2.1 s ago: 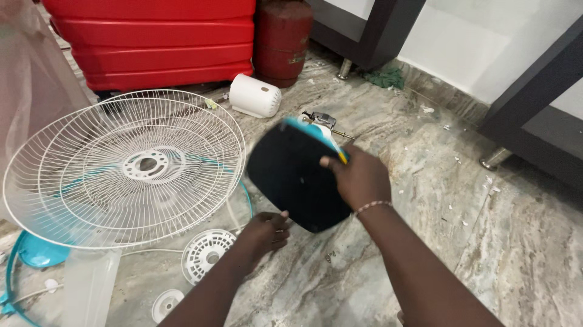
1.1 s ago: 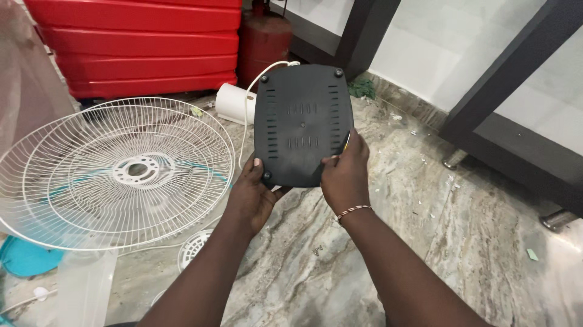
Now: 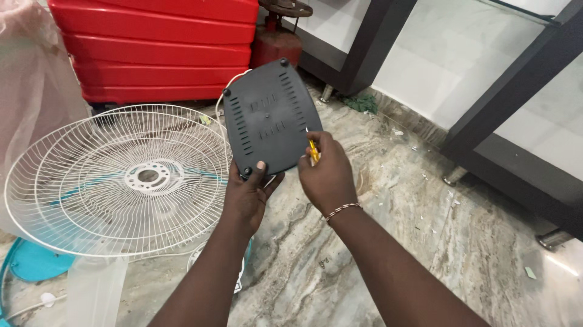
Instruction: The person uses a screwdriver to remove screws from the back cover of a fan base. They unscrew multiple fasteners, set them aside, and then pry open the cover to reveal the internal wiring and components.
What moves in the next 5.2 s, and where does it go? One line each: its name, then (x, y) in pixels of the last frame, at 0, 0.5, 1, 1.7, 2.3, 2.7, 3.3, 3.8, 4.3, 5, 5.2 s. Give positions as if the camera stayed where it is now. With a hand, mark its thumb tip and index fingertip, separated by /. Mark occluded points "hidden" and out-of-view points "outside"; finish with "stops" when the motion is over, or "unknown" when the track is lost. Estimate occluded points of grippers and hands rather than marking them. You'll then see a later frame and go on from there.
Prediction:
black and teal fan base: (269, 117) (297, 119) (308, 124) (314, 123) stops
yellow screwdriver: (313, 150) (278, 148) (283, 154) (287, 144) (290, 145) (292, 142) (286, 143) (286, 143) (288, 143) (279, 144) (273, 146)
left hand: (262, 162)/(247, 147) (283, 169)/(269, 149) (283, 170)/(270, 144) (286, 169)/(271, 143) (289, 167)/(272, 141) (288, 165)/(271, 143) (288, 169)/(271, 143) stops
right hand: (302, 157)/(311, 135) (282, 153)/(282, 148) (272, 153)/(275, 142) (278, 148)/(286, 119) (282, 143)/(288, 122) (284, 141)/(290, 121) (278, 144)/(284, 129) (275, 142)/(283, 127) (277, 145)/(288, 129) (268, 148)/(277, 134) (268, 153)/(269, 138)

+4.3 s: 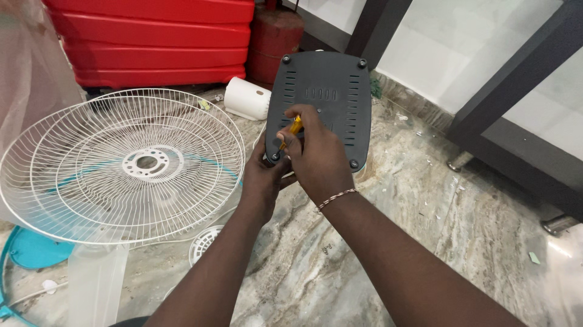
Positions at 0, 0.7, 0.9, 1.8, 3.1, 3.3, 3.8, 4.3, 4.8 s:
yellow screwdriver: (291, 131) (282, 132) (276, 134) (287, 138) (277, 137) (281, 141) (273, 144) (279, 142) (286, 139)
left hand: (290, 158)/(273, 131) (290, 158)/(275, 133) (292, 161)/(274, 134) (294, 162)/(281, 138) (294, 164)/(276, 137) (294, 165)/(277, 138) (287, 158)/(278, 146) (292, 164)/(290, 150) (292, 166)/(279, 139)
right hand: (280, 132)/(291, 116) (270, 136)/(280, 121) (270, 141)/(271, 125) (282, 128)/(282, 116) (276, 135)/(269, 123) (280, 136)/(273, 120) (262, 148)/(267, 137) (252, 169)/(247, 136) (281, 139)/(288, 124)

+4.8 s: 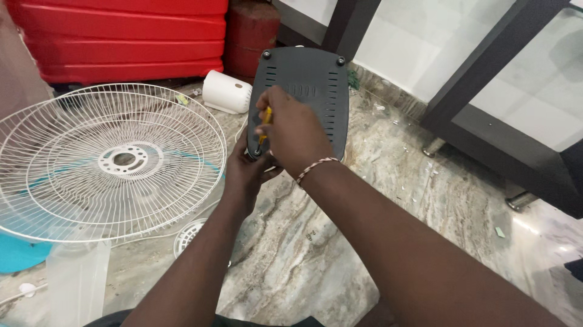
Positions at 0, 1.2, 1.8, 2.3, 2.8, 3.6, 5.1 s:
yellow screwdriver: (265, 124) (249, 123) (248, 123) (243, 129) (241, 132) (244, 135) (244, 130)
left hand: (273, 152)/(259, 126) (271, 153)/(260, 132) (274, 154)/(260, 134) (273, 154)/(263, 140) (267, 141)/(261, 127) (271, 143)/(262, 127) (273, 148)/(265, 129)
right hand: (260, 125)/(266, 109) (246, 136)/(231, 108) (232, 131)/(236, 116) (229, 139)/(226, 124) (227, 135)/(223, 122) (225, 140)/(227, 123) (234, 134)/(230, 113)

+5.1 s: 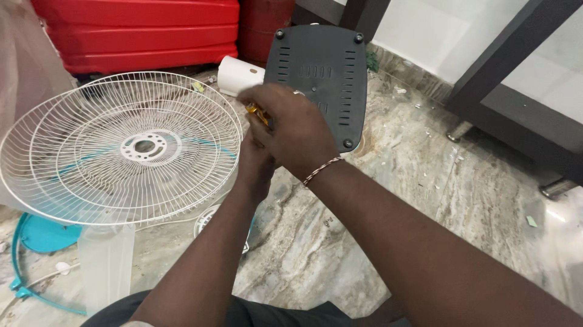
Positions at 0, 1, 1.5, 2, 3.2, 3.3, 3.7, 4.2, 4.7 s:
yellow screwdriver: (258, 114) (255, 118) (259, 118) (256, 107) (277, 131) (275, 134) (275, 132) (292, 138) (305, 174)
black rubber foot with screw: hidden hidden hidden hidden (269, 143) (269, 143) (270, 144) (281, 148) (288, 178)
left hand: (288, 133)/(279, 114) (285, 132)/(276, 118) (279, 129)/(277, 123) (280, 133)/(275, 118) (293, 153)/(272, 111) (293, 150)/(273, 111) (292, 150)/(272, 114) (288, 151)/(268, 117) (284, 148)/(266, 119)
right hand: (247, 118)/(243, 97) (251, 129)/(240, 104) (251, 129)/(241, 101) (256, 116)/(258, 97) (274, 143)/(281, 129) (274, 143)/(277, 131) (276, 151)/(277, 127) (278, 151)/(287, 136) (292, 194)/(294, 181)

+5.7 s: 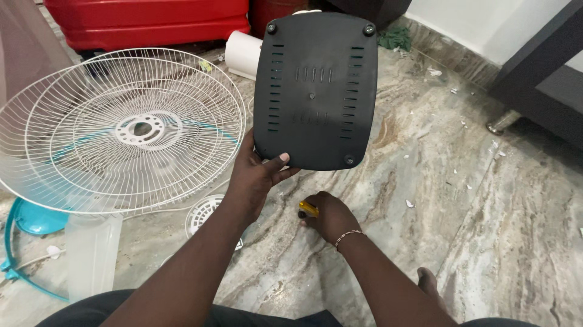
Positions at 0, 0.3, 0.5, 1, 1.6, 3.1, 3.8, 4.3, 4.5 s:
black and teal fan base: (312, 94) (313, 97) (314, 100) (315, 101) (284, 105) (293, 68) stops
yellow screwdriver: (309, 209) (351, 180) (378, 166) (365, 148) (346, 150) (346, 106) (321, 107) (306, 110) (305, 111)
left hand: (287, 157)/(268, 125) (288, 159)/(269, 128) (290, 161)/(273, 132) (291, 165)/(264, 134) (300, 160)/(268, 150) (306, 137)/(260, 111) stops
right hand: (304, 225)/(309, 204) (340, 180)/(331, 175) (383, 147)/(365, 142) (361, 123)/(353, 112) (356, 120)/(334, 113) (321, 110)/(348, 77) (298, 120)/(320, 99) (303, 131)/(303, 96) (299, 126)/(299, 111)

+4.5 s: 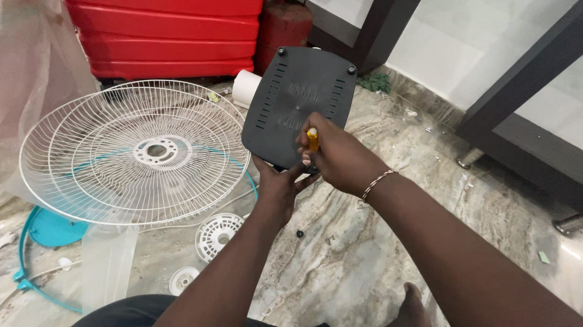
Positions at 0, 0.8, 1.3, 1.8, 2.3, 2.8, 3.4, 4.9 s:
yellow screwdriver: (312, 140) (314, 141) (316, 138) (308, 140) (308, 145) (314, 146) (310, 138) (301, 146)
right hand: (307, 152)/(307, 140) (311, 136)/(304, 117) (293, 144)/(303, 128) (304, 145)/(296, 129) (299, 153)/(284, 129) (308, 141)/(301, 127) (301, 142)/(306, 133) (305, 155)/(287, 140)

